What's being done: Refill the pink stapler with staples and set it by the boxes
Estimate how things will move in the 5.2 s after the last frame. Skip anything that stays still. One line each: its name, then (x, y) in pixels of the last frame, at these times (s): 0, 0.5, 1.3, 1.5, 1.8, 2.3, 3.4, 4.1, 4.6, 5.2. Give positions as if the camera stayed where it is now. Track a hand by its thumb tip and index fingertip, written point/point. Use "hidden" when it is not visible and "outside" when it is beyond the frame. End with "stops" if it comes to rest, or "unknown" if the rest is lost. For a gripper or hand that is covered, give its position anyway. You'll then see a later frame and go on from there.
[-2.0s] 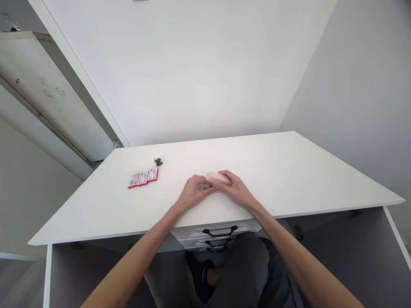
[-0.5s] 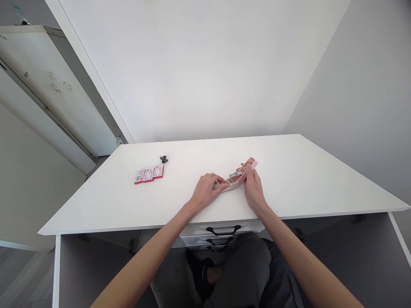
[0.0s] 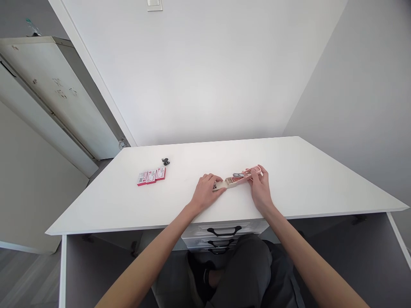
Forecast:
red and white staple box: (161, 174) (161, 174) (163, 173) (166, 172) (174, 175) (181, 178) (182, 179) (189, 183) (205, 190) (215, 190)
left hand: (225, 189)/(223, 184) (221, 183)/(220, 174) (174, 180)/(168, 169) (170, 183)/(168, 174) (175, 182)/(172, 176) (177, 184)/(177, 179) (179, 186)/(178, 180) (185, 189)/(185, 182) (202, 196)/(202, 186) (210, 197)/(210, 186)
right hand: (254, 169)/(256, 166) (256, 173)/(256, 168) (256, 178)/(254, 172) (255, 178)/(252, 173) (248, 177)/(245, 174) (248, 181)/(237, 177) (246, 179)/(244, 176) (246, 178)/(245, 179) (252, 177)/(252, 178) (229, 192)/(230, 194)

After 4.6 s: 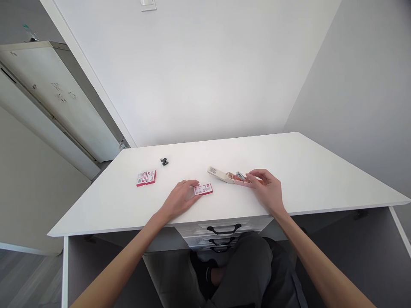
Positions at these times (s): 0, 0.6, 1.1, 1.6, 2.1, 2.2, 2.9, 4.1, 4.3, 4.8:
pink stapler: (232, 178) (231, 178) (231, 178) (231, 178) (231, 178) (231, 178) (231, 178) (231, 176) (228, 177) (216, 170)
red and white staple box: (203, 189) (212, 189) (213, 194) (210, 197) (211, 196) (210, 197) (215, 198) (156, 180) stops
left hand: (200, 195)/(200, 185) (207, 195)/(208, 184) (210, 199)/(211, 187) (204, 193)/(204, 189) (199, 191)/(203, 187) (199, 191)/(203, 187) (206, 194)/(208, 188) (205, 174)/(197, 165) (211, 165)/(211, 161) (209, 166)/(217, 166)
right hand: (249, 175)/(250, 176) (225, 191)/(227, 192) (226, 189)/(227, 189) (204, 187)/(204, 187) (205, 186)/(204, 188) (206, 187)/(205, 189) (217, 202)/(216, 195) (248, 187)/(249, 182) (245, 185)/(244, 182) (218, 170)/(226, 175)

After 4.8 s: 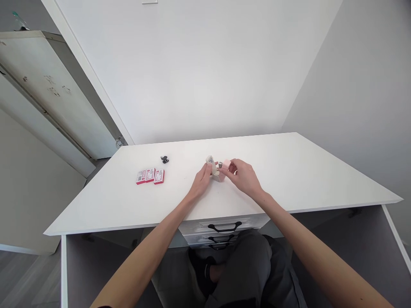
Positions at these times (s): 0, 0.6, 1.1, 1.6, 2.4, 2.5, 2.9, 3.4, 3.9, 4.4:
pink stapler: (218, 169) (197, 163) (172, 161) (179, 162) (174, 165) (174, 165) (170, 166) stops
left hand: (212, 164)/(219, 164) (208, 166)/(194, 162) (181, 161)/(168, 158) (182, 163)/(172, 160) (194, 171)/(200, 164) (195, 172)/(198, 164) (191, 172)/(188, 163) (194, 173)/(190, 162) (198, 176)/(201, 169) (197, 176)/(201, 168)
right hand: (221, 168)/(229, 173) (212, 161)/(213, 158) (248, 172)/(245, 168) (248, 175)/(244, 172) stops

